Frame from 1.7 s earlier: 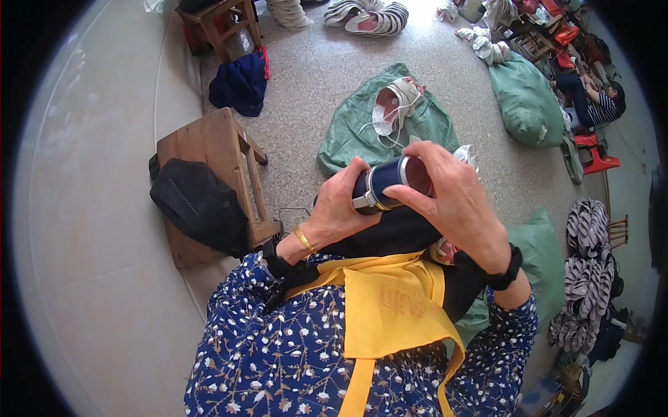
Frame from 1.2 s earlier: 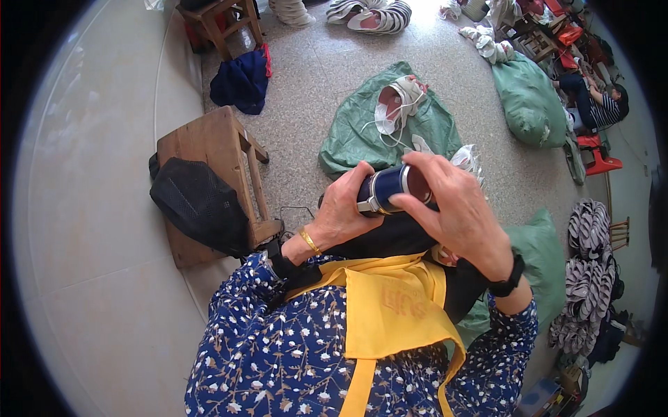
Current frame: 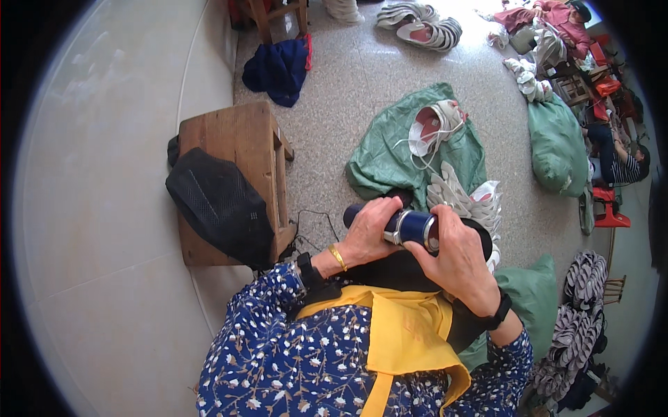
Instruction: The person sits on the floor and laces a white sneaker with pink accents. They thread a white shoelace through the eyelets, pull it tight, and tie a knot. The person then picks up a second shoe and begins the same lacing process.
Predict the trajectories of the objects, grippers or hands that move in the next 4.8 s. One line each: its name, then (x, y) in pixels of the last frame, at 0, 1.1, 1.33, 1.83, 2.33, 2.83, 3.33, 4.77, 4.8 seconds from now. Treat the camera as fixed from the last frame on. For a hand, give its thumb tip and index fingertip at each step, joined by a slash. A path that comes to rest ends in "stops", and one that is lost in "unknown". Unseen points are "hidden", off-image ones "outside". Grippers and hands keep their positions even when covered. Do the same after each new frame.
dark blue thermos bottle: (395, 224) (346, 165) (337, 163) (335, 174) (330, 183) (356, 206) stops
white sneaker with pink accents: (464, 289) (464, 289) (464, 289) (478, 272) (477, 277) (472, 273) (470, 272) (479, 278) (478, 279)
left hand: (404, 239)/(400, 210) (340, 174)/(310, 160) (325, 168)/(290, 158) (312, 172)/(285, 164) (311, 176)/(281, 175) (338, 201)/(329, 206) (471, 258)/(481, 254) (456, 275)/(466, 278) (456, 275)/(466, 277)
right hand: (414, 244)/(435, 215) (467, 246)/(477, 227) (488, 260)/(497, 247) (484, 283)/(489, 277) (475, 296)/(485, 290) (466, 295)/(481, 290) (468, 289)/(479, 286) (465, 317)/(470, 317) (465, 322)/(469, 322)

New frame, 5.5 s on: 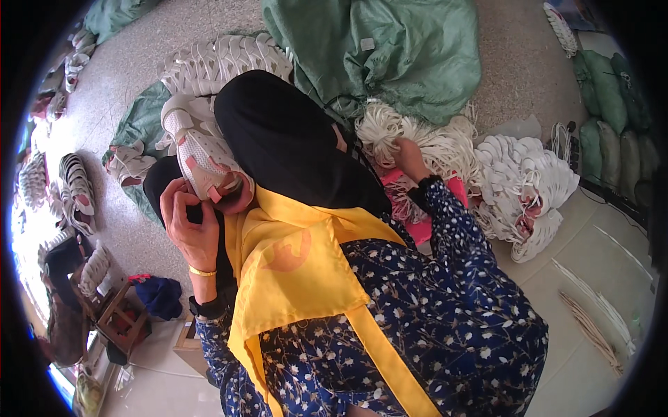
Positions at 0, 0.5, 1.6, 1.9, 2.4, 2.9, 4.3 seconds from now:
white shoelace: hidden (395, 141) (217, 175) (255, 131) (239, 168) (210, 157) (224, 137)
left hand: (202, 198)/(194, 201) (201, 198)/(193, 202) (185, 195)/(208, 193) (164, 215)/(191, 221) (216, 193)/(224, 201) (205, 181)/(189, 182) (201, 148)/(187, 158)
right hand: (393, 151)/(393, 143) (394, 142)/(397, 143) (230, 155)/(233, 151) (373, 48)/(377, 51) (261, 136)/(246, 124) (219, 152)/(222, 146) (213, 141)/(216, 134)

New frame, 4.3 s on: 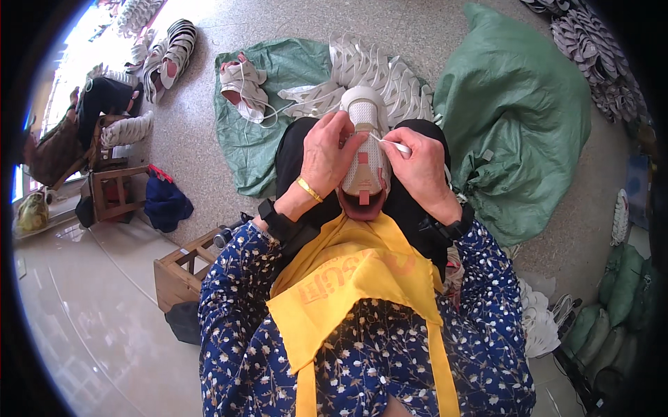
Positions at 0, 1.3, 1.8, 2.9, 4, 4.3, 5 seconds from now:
white shoelace: (395, 146) (383, 135) (373, 135) (351, 129) (357, 128) stops
left hand: (364, 135)/(348, 131) (361, 137)/(348, 134) (356, 136)/(348, 131) (291, 128)/(287, 125) (242, 148)/(246, 135) (172, 163)/(171, 163) (136, 183)/(135, 183)
right hand: (385, 141)/(389, 139) (373, 134)/(375, 131) (371, 137)/(376, 134) (393, 140)/(393, 133) (450, 149)/(450, 146) (491, 164)/(488, 159) (543, 188)/(541, 183)

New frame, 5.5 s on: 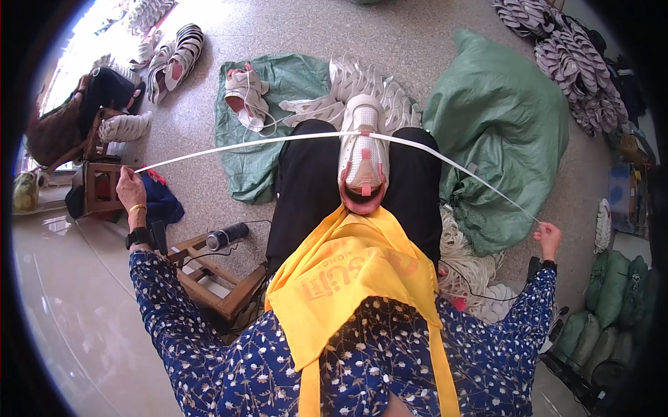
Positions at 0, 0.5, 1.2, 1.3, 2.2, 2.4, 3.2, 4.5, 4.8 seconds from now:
white shoelace: (361, 133) (360, 134) (363, 132) (363, 132) (367, 130) (365, 130) (365, 132) (371, 130) (379, 128)
left hand: (131, 171)/(131, 171) (112, 173)/(110, 174) (281, 189)/(277, 195) (311, 182)/(304, 187) (345, 133)/(342, 132) (349, 128)/(346, 127) (342, 129)/(339, 127) (353, 129)/(346, 124) (370, 136)/(358, 126)
right hand: (541, 224)/(539, 222) (543, 209)/(540, 211) (455, 184)/(448, 184) (423, 174)/(420, 178) (387, 132)/(386, 130) (384, 135)/(384, 133) (381, 133)/(381, 131) (383, 147)/(388, 133) (386, 143)/(388, 133)

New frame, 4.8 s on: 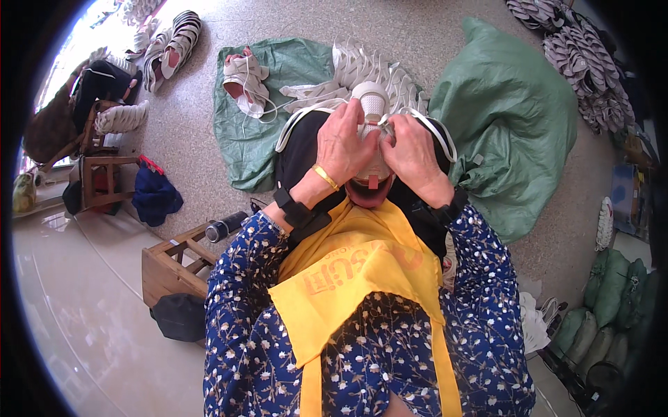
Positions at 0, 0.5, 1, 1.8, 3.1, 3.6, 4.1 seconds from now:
white shoelace: (382, 120) (337, 111) (336, 113) (336, 110) (366, 137) (367, 136) (358, 123)
left hand: (373, 128)/(361, 118) (384, 131)/(384, 122) (384, 137)/(387, 125) (378, 137)/(382, 123) (353, 135)/(353, 126) (351, 134)/(352, 121) (351, 128)/(351, 120)
right hand: (389, 135)/(391, 124) (394, 130)/(392, 126) (394, 132)/(395, 129) (386, 128)/(392, 120) (364, 137)/(367, 131) (363, 136)/(366, 131) (369, 136)/(373, 135)

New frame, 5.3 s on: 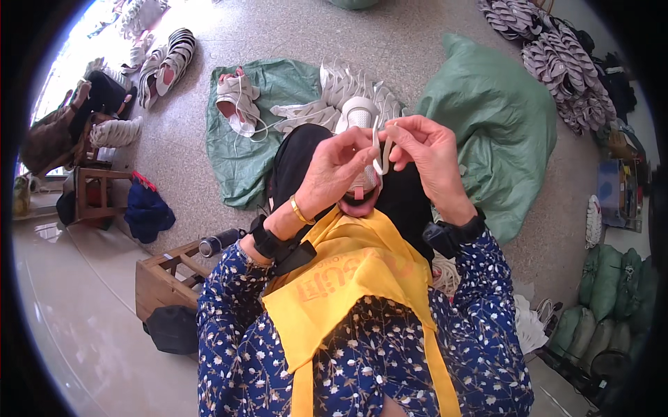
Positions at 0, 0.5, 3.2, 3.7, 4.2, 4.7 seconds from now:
white shoelace: (379, 148) (378, 138) hidden (435, 113) (432, 137) (349, 141)
left hand: (375, 150)/(374, 153) (373, 149)/(367, 150) (347, 120)/(343, 117) (351, 137)/(348, 132) (334, 152)/(323, 147) (208, 149)/(205, 161)
right hand: (392, 125)/(388, 126) (382, 143)/(377, 139) unknown

